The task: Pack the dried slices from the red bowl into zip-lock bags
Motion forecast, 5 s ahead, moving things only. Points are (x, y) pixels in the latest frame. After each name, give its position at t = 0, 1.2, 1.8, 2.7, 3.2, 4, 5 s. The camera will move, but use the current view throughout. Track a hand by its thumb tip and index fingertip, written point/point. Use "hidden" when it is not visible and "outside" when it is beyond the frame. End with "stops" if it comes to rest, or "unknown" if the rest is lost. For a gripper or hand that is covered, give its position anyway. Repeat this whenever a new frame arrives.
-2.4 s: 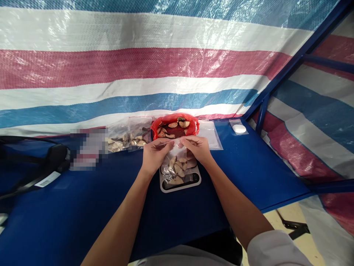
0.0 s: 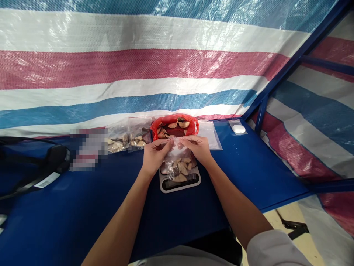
clear zip-lock bag full of dried slices: (179, 161) (178, 161) (178, 157) (156, 144) (119, 130) (113, 132) (114, 137)
left hand: (175, 142)/(174, 140) (174, 141)/(173, 142) (169, 139)/(170, 141) (134, 135)/(138, 135) (109, 137)/(109, 129) (118, 139)/(120, 131) (142, 153)/(146, 144)
right hand: (180, 140)/(178, 140) (179, 141)/(178, 140) (185, 135)/(183, 137) (161, 138)/(162, 134) (123, 124)/(122, 121) (128, 138)/(126, 136) (175, 147)/(167, 142)

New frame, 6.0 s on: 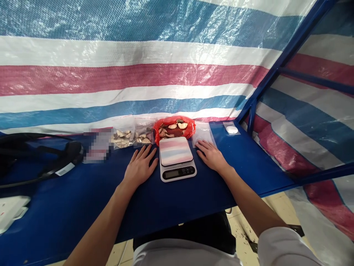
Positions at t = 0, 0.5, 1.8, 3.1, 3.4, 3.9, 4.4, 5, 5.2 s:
clear zip-lock bag: (203, 133) (203, 133) (203, 137) (174, 144) (173, 144) (165, 145) (163, 149) (161, 146) (159, 146)
left hand: (156, 159)/(156, 149) (156, 159)/(156, 149) (156, 156)/(156, 150) (164, 137)/(169, 133) (161, 135)/(162, 136) (158, 130)/(159, 134) (161, 131)/(162, 134) stops
right hand: (198, 151)/(194, 145) (196, 141)/(194, 136) (205, 134)/(203, 134) (178, 138)/(177, 139) (181, 134)/(178, 137) (176, 124)/(171, 127) (166, 131)/(165, 131) stops

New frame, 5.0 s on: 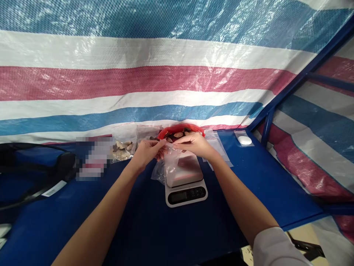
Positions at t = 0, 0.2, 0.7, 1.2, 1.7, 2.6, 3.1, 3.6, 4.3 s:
clear zip-lock bag: (168, 163) (166, 163) (167, 159) (171, 157) (176, 153) (173, 154) (168, 146) (155, 141) (152, 142)
left hand: (169, 140)/(167, 151) (170, 143)/(168, 149) (174, 145)/(169, 153) (174, 146)/(172, 138) (189, 161)/(172, 132) (182, 156)/(173, 137) (177, 148)/(171, 135) (166, 139)/(160, 134) (163, 137)/(159, 132)
right hand: (173, 147)/(172, 147) (173, 147)/(172, 147) (176, 146)/(177, 150) (182, 145)/(183, 149) (179, 145)/(183, 149) (174, 147)/(173, 150) (181, 140)/(178, 136) unknown

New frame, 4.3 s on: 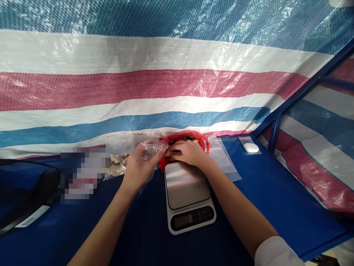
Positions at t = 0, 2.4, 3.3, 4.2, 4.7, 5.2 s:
clear zip-lock bag: (152, 155) (164, 165) (155, 162) (161, 163) (163, 168) (161, 166)
pinch of dried slices: hidden hidden (175, 156) (174, 148) hidden hidden
left hand: (165, 150)/(159, 143) (178, 163)/(174, 146) (170, 156)/(163, 143) (175, 161)/(172, 148) (178, 166)/(177, 149) (176, 162)/(172, 144)
right hand: (172, 156)/(170, 154) (175, 157)/(168, 155) (177, 157)/(175, 157) (180, 149)/(177, 147) unknown

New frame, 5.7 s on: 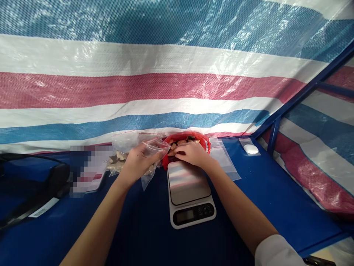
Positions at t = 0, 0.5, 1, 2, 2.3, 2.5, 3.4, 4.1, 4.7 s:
clear zip-lock bag: (153, 159) (153, 158) (155, 158) (164, 160) (165, 163) (164, 163) (154, 159) (156, 159) (164, 162)
left hand: (167, 151)/(164, 145) (169, 152)/(167, 149) (171, 152)/(167, 146) (177, 160)/(176, 146) (178, 162)/(179, 151) (177, 162)/(178, 149) (169, 152)/(165, 148) (171, 154)/(166, 145) (177, 161)/(176, 147)

